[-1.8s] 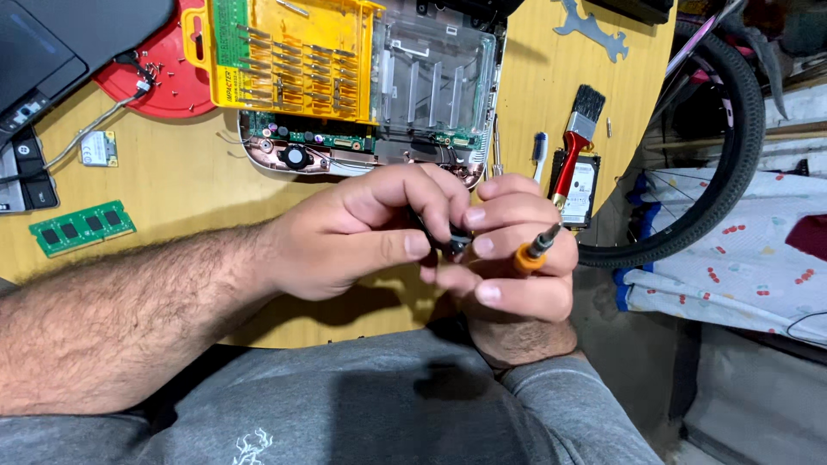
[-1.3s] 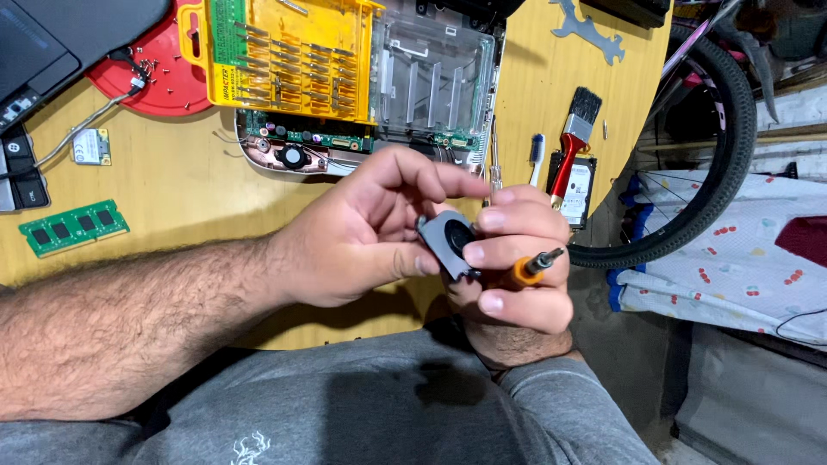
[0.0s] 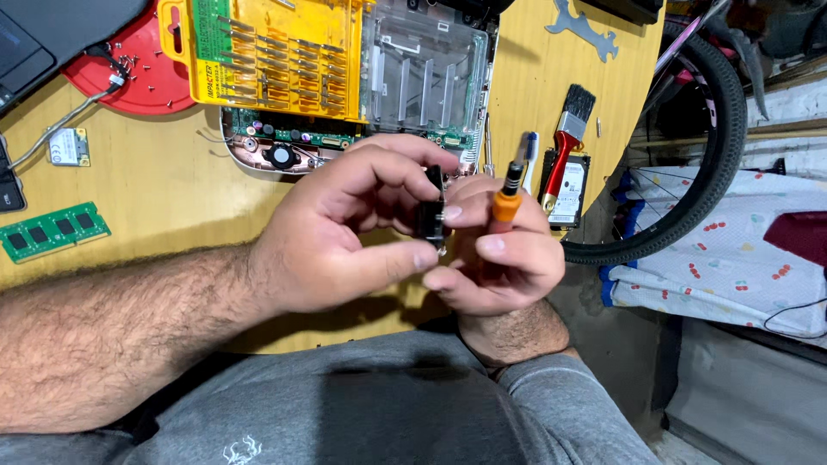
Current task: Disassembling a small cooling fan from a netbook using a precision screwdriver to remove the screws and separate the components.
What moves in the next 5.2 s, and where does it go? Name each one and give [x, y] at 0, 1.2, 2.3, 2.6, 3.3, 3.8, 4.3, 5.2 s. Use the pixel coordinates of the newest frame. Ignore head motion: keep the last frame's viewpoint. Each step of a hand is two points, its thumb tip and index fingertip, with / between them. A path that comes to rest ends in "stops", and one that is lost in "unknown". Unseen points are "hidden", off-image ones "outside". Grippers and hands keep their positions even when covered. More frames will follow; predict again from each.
small black and silver cooling fan: [434, 213] [451, 250] [448, 254] [445, 261] [446, 259] [447, 256] [445, 253] [438, 237]
orange and red precision screwdriver: [505, 207] [554, 267] [547, 274] [543, 280] [539, 284] [537, 291] [534, 289] [532, 278]
left hand: [433, 250]/[430, 196] [432, 262]/[445, 235] [430, 259]/[450, 239] [428, 273]/[444, 241] [435, 275]/[444, 244] [434, 277]/[440, 251] [437, 281]/[437, 254] [429, 276]/[435, 245]
right hand: [425, 277]/[488, 242] [549, 286]/[638, 278] [548, 285]/[665, 291] [553, 298]/[657, 301] [531, 294]/[663, 320] [528, 299]/[541, 280] [528, 294]/[538, 279] [533, 291]/[617, 291]

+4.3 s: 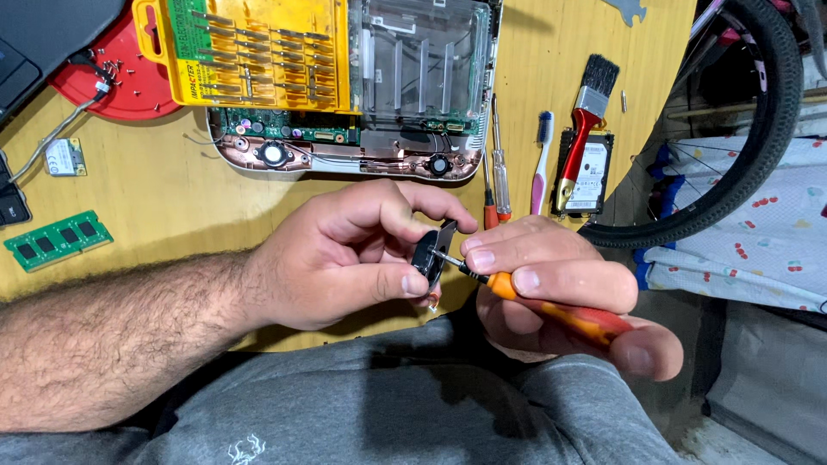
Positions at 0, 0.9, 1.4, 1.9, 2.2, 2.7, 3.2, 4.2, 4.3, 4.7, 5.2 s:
small black and silver cooling fan: [433, 256] [421, 240] [419, 244] [419, 231] [410, 225] [408, 228] [409, 232] [421, 226] [427, 247] [433, 260] [434, 264]
orange and red precision screwdriver: [527, 297] [527, 283] [528, 281] [529, 266] [521, 267] [518, 263] [519, 264] [540, 257] [537, 261] [540, 299] [536, 296]
left hand: [424, 287]/[423, 257] [414, 282]/[416, 250] [416, 279]/[410, 256] [415, 275]/[408, 246] [405, 267]/[400, 246] [405, 267]/[403, 244] [408, 271]/[404, 245] [413, 247]/[414, 214] [412, 262]/[421, 231] [417, 285]/[425, 253] [416, 288]/[424, 257]
right hand: [520, 304]/[533, 286] [528, 298]/[623, 300] [529, 299]/[614, 284] [546, 305]/[639, 270] [544, 304]/[629, 284] [526, 283]/[601, 264] [524, 281]/[591, 263] [570, 286]/[605, 257] [549, 293]/[602, 263] [535, 304]/[654, 322] [538, 313]/[664, 329]

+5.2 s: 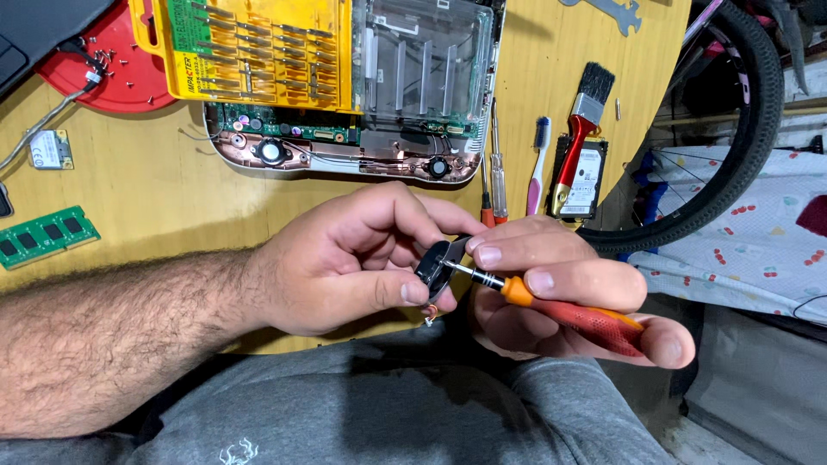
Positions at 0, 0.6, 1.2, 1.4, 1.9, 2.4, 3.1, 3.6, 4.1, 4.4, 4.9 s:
small black and silver cooling fan: [439, 267] [436, 266] [437, 267] [437, 266] [436, 266] [434, 256] [421, 241] [425, 233] [437, 232] [449, 245] [437, 264]
orange and red precision screwdriver: [540, 301] [537, 302] [530, 316] [527, 316] [527, 318] [527, 308] [524, 280] [525, 258] [566, 257] [542, 238] [499, 248]
left hand: [421, 292]/[429, 260] [422, 290]/[430, 258] [425, 296]/[431, 267] [428, 301]/[425, 268] [426, 304]/[437, 270] [429, 299]/[423, 261] [413, 276]/[418, 248] [407, 260]/[423, 236] [422, 279]/[418, 224] [438, 278]/[436, 258] [425, 289]/[431, 230]
right hand: [541, 318]/[668, 335] [542, 318]/[662, 335] [544, 341]/[542, 307] [530, 336]/[545, 304] [528, 329]/[629, 354] [532, 323]/[596, 319] [519, 288]/[593, 278] [538, 262]/[592, 242] [613, 302]/[643, 268] [479, 341]/[565, 301] [429, 288]/[521, 321]

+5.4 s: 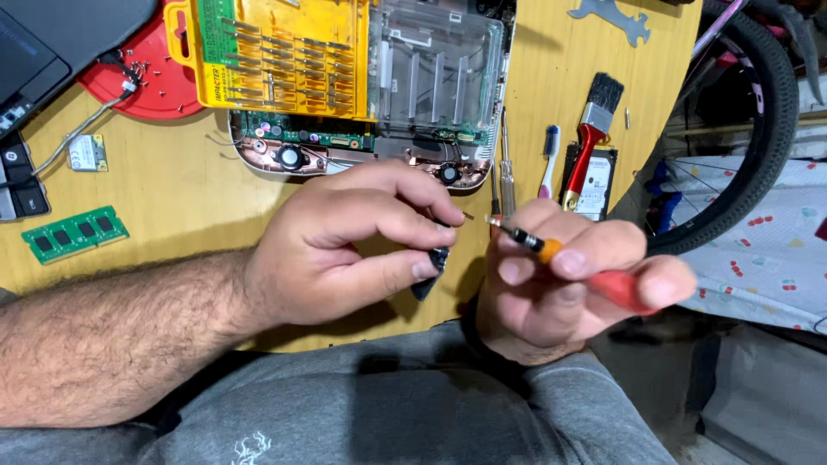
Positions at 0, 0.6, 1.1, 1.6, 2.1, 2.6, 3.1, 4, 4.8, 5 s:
small black and silver cooling fan: [432, 261] [408, 237] [392, 214] [358, 171] [369, 166] [369, 171] stops
orange and red precision screwdriver: [563, 258] [510, 262] [512, 250] [457, 178] [445, 173] [450, 179] stops
left hand: [433, 263]/[445, 239] [403, 238]/[406, 212] [366, 214]/[378, 193] [327, 160]/[335, 134] [339, 152]/[340, 140] [344, 157]/[344, 151] [348, 159]/[345, 150] [347, 163]/[344, 154] stops
right hand: [568, 282]/[637, 283] [500, 287]/[531, 298] [516, 309]/[520, 275] [446, 179]/[466, 167] [430, 169]/[445, 157] [433, 176]/[450, 168] [436, 177]/[450, 172] stops

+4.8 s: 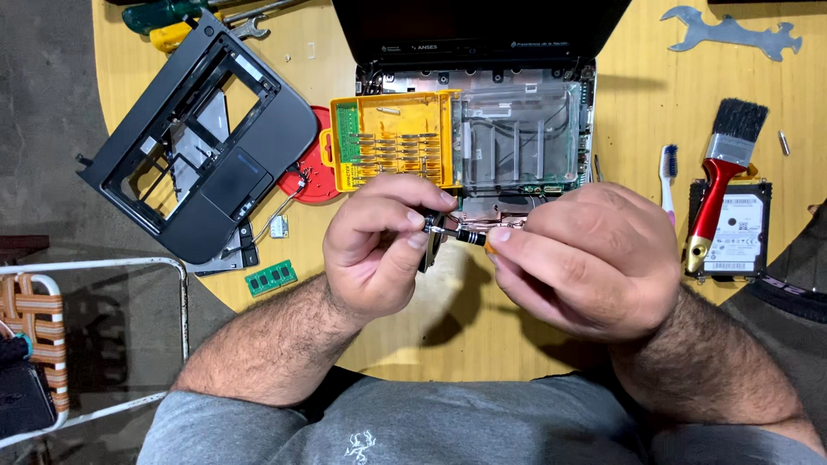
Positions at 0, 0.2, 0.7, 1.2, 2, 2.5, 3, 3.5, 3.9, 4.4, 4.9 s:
small black and silver cooling fan: [430, 239] [429, 239] [429, 239] [429, 240] [432, 245] [432, 245] [432, 245] [431, 247] [431, 246] [431, 250] [432, 258]
orange and red precision screwdriver: [501, 243] [502, 243] [501, 245] [503, 245] [508, 250] [506, 249] [507, 250] [508, 252] [507, 250] [508, 257] [506, 266]
left hand: [415, 233]/[411, 228] [415, 233]/[411, 228] [414, 234]/[412, 227] [415, 235]/[413, 228] [416, 241]/[414, 234] [414, 240]/[413, 233] [414, 242]/[413, 236] [415, 248]/[414, 241] [416, 239]/[412, 234] [419, 250]/[416, 241] [421, 262]/[419, 250]
right hand: [489, 240]/[499, 238] [489, 239]/[498, 238] [489, 243]/[499, 242] [490, 243]/[500, 241] [494, 251]/[504, 236] [494, 250]/[501, 237] [495, 250]/[501, 237] [501, 254]/[502, 231] [524, 247]/[497, 239] [521, 257]/[502, 236] [500, 273]/[492, 246]

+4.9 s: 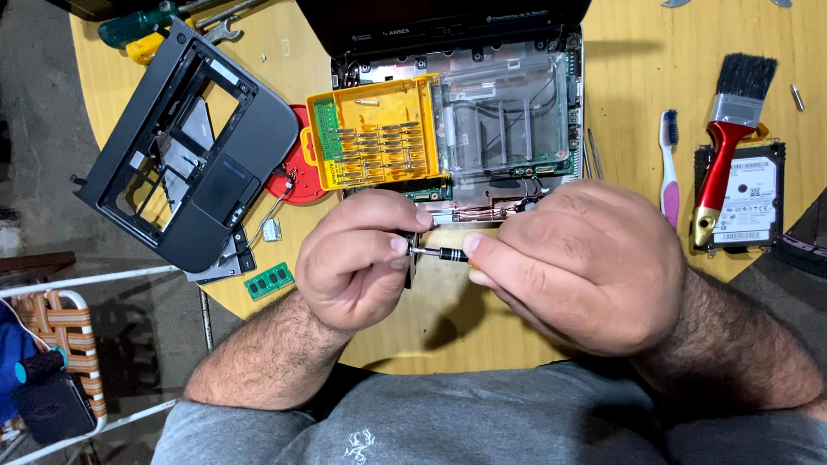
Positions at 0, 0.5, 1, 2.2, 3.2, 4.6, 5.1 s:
small black and silver cooling fan: [410, 257] [407, 266] [407, 277] [406, 230] [445, 263] [446, 251] [455, 245]
orange and red precision screwdriver: [487, 260] [492, 268] [495, 274] [523, 230] [512, 254] [510, 272] [499, 276]
left hand: [398, 262]/[397, 250] [390, 264]/[400, 263] [405, 284]/[402, 283] [382, 229]/[383, 220] [410, 249]/[425, 247] [445, 286]/[447, 221] [451, 284]/[436, 257]
right hand: [483, 267]/[470, 240] [488, 278]/[476, 256] [486, 277]/[468, 270] [489, 251]/[515, 225] [474, 306]/[470, 225] [467, 285]/[475, 254] [454, 293]/[479, 267]

